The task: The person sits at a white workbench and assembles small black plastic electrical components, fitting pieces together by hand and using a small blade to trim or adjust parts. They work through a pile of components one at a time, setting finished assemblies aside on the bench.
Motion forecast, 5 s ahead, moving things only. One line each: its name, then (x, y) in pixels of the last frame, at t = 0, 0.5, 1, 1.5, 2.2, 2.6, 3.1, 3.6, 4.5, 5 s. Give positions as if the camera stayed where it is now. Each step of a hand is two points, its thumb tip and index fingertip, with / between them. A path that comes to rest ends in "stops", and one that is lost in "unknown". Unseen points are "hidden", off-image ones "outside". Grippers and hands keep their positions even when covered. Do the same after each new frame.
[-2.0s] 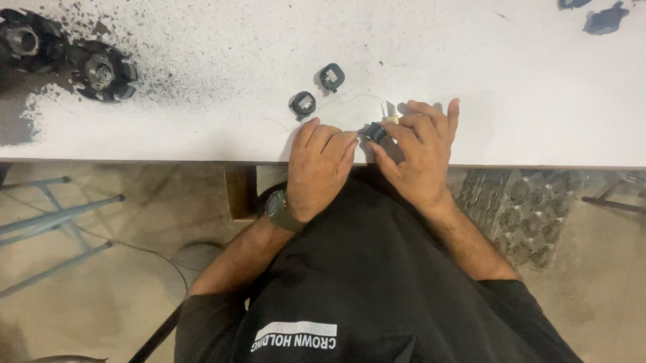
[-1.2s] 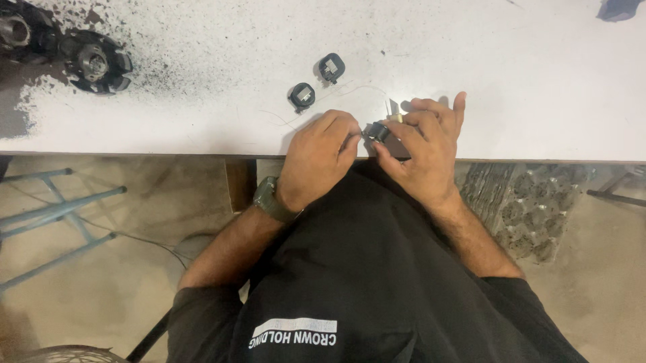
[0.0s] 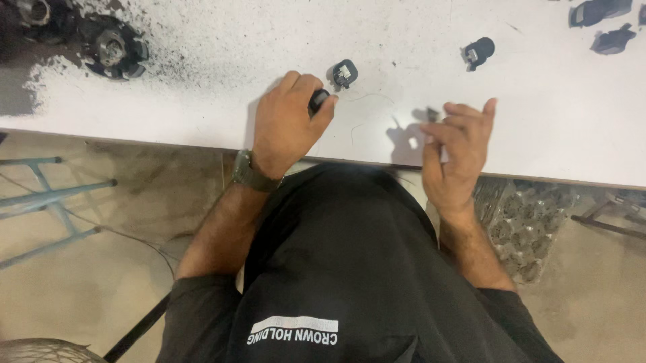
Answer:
small black coil with metal terminal: (319, 100) (361, 131) (374, 138) (377, 134) (375, 135) (374, 135) (372, 134) (371, 131) (374, 130) (378, 131)
small blade with taped handle: (432, 117) (382, 114) (393, 123) (412, 126) (386, 165) (387, 165) (385, 168) (384, 166) (395, 117) (395, 120)
left hand: (330, 98)/(316, 90) (362, 121)/(351, 115) (355, 152)/(365, 132) (365, 152)/(371, 129) (361, 150)/(361, 140) (361, 151)/(362, 147) (359, 144)/(357, 141) (355, 143)/(357, 138) (357, 131)/(360, 118) (361, 145)/(361, 138)
right hand: (432, 130)/(424, 126) (361, 152)/(373, 124) (372, 151)/(386, 140) (380, 159)/(406, 141) (379, 158)/(385, 150) (378, 156)/(382, 148) (377, 161)/(382, 158) (376, 153)/(376, 149) (374, 146)/(385, 128) (373, 148)/(388, 134)

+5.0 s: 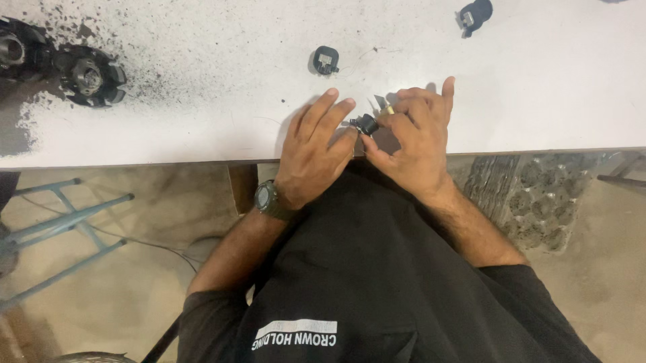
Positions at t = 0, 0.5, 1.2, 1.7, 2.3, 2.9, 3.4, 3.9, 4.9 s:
small black coil with metal terminal: (365, 125) (363, 129) (372, 129) (550, 15) stops
small black coil with metal terminal: (325, 59) (325, 59) (325, 59) (345, 64) (373, 126) (368, 128) (367, 130) (364, 129) (362, 132)
small blade with taped handle: (386, 108) (386, 107) (391, 159) (458, 105) (390, 111) (384, 155) (386, 159) (381, 164) (381, 114)
left hand: (353, 139)/(351, 133) (346, 134)/(341, 130) (361, 140)/(353, 137) (356, 71)/(331, 55) (361, 143)/(367, 132) (356, 144)/(357, 135) (362, 144)/(360, 141) (354, 142)/(353, 138) (343, 135)/(342, 130)
right hand: (367, 139)/(380, 123) (371, 145)/(379, 125) (379, 146)/(382, 142) (452, 115)/(459, 109) (374, 142)/(383, 118) (377, 151)/(382, 141) (373, 151)/(376, 142) (374, 155)/(375, 154) (369, 145)/(375, 125)

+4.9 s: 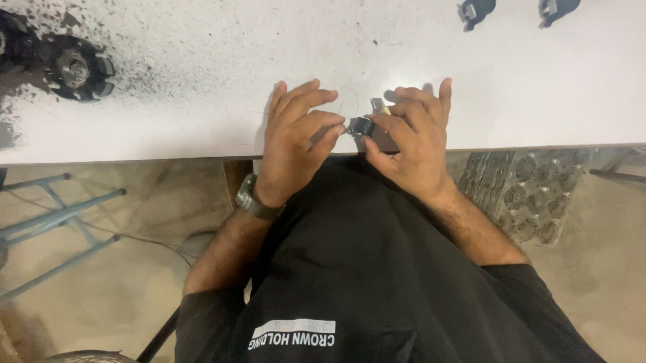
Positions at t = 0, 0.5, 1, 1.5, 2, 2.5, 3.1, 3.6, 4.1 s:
small blade with taped handle: (381, 109) (386, 110) (385, 111) (399, 122) (387, 151) (568, 30) (374, 98) (363, 135) (390, 117)
round black stator with metal hub: (77, 70) (77, 70) (77, 70) (77, 70) (77, 70) (77, 70) (184, 55) (274, 85) (335, 115)
left hand: (342, 130)/(341, 125) (347, 144)/(349, 136) (347, 131)/(343, 124) (350, 131)/(343, 131) (356, 137)/(349, 135) (247, 85)/(240, 79) (212, 57)/(148, 14) (283, 120)/(213, 31) (361, 138)/(326, 89)
right hand: (368, 141)/(374, 120) (367, 140)/(378, 123) (368, 143)/(377, 125) (383, 142)/(385, 130) (376, 144)/(383, 139) (543, 42)/(563, 32) (371, 104)/(378, 84) (363, 143)/(363, 127) (387, 122)/(399, 107)

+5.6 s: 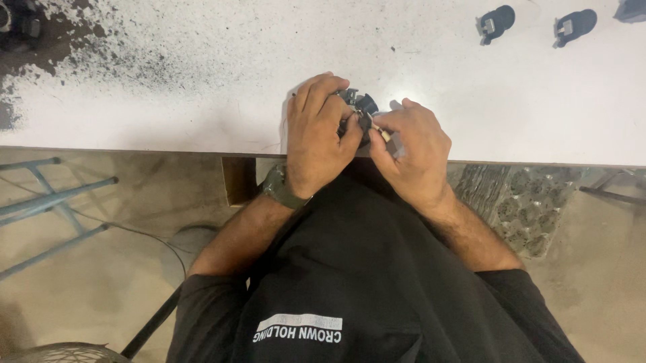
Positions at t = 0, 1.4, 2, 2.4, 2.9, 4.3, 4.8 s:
small blade with taped handle: (382, 132) (384, 119) (379, 138) (378, 130) (379, 134) (377, 144) (375, 139)
round black stator with metal hub: (348, 116) (349, 125) stops
left hand: (353, 118)/(347, 116) (346, 129)/(354, 118) (339, 121)/(343, 113) (347, 140)/(351, 126) (330, 106)/(328, 98) (336, 117)/(338, 110) (334, 133)/(338, 124)
right hand: (374, 130)/(380, 122) (376, 117)/(381, 110) (368, 136)/(374, 129) (370, 129)/(376, 121) (367, 129)/(374, 122) stops

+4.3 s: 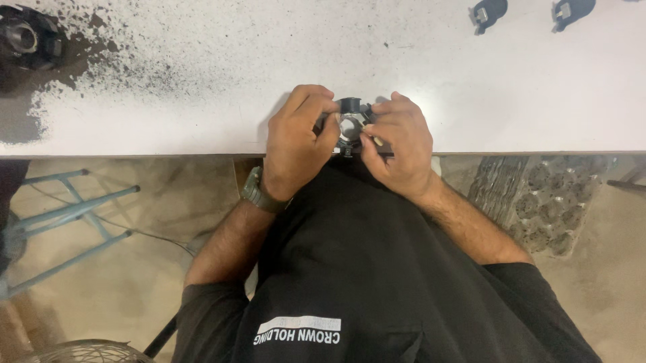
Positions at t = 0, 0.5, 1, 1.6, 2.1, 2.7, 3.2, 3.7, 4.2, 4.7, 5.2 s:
small blade with taped handle: (376, 139) (373, 135) (374, 143) (369, 142) (372, 136) (420, 108) (422, 114) (383, 125) (377, 126) stops
round black stator with metal hub: (349, 127) (349, 127) (350, 128) (350, 130) (352, 125) (466, 41) stops
round black stator with metal hub: (26, 39) (26, 39) hidden hidden hidden (243, 6) (338, 107) (344, 110) stops
left hand: (334, 115)/(334, 107) (333, 131)/(335, 122) (335, 117)/(335, 110) (330, 131)/(331, 125) (335, 136)/(339, 124) (270, 33)/outside (371, 148)/(334, 81) (353, 116)/(347, 106) (355, 124)/(350, 115) (348, 119)/(346, 111) (354, 115)/(348, 112)
right hand: (363, 130)/(370, 126) (363, 129)/(367, 121) (362, 136)/(367, 129) (360, 138)/(365, 131) (368, 129)/(367, 119) (416, 109)/(425, 100) (421, 119)/(432, 110) (377, 125)/(381, 114) (372, 125)/(376, 118) stops

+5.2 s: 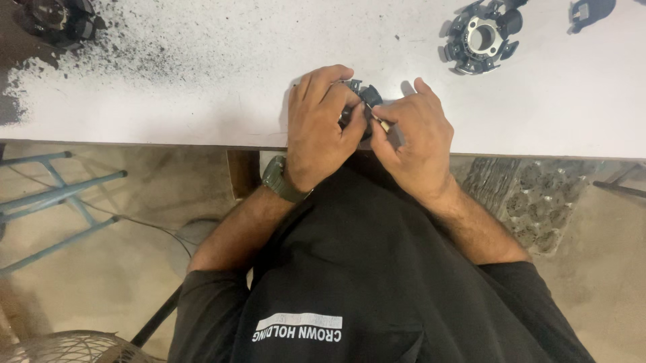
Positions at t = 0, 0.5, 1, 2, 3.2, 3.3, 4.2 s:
round black stator with metal hub: (353, 109) (354, 109) (352, 113) (360, 118) (362, 119) stops
left hand: (359, 110)/(353, 107) (356, 110)/(350, 105) (350, 101)/(351, 85) (348, 109)/(348, 97) (360, 124)/(360, 110) (357, 117)/(360, 101) (349, 113)/(345, 104)

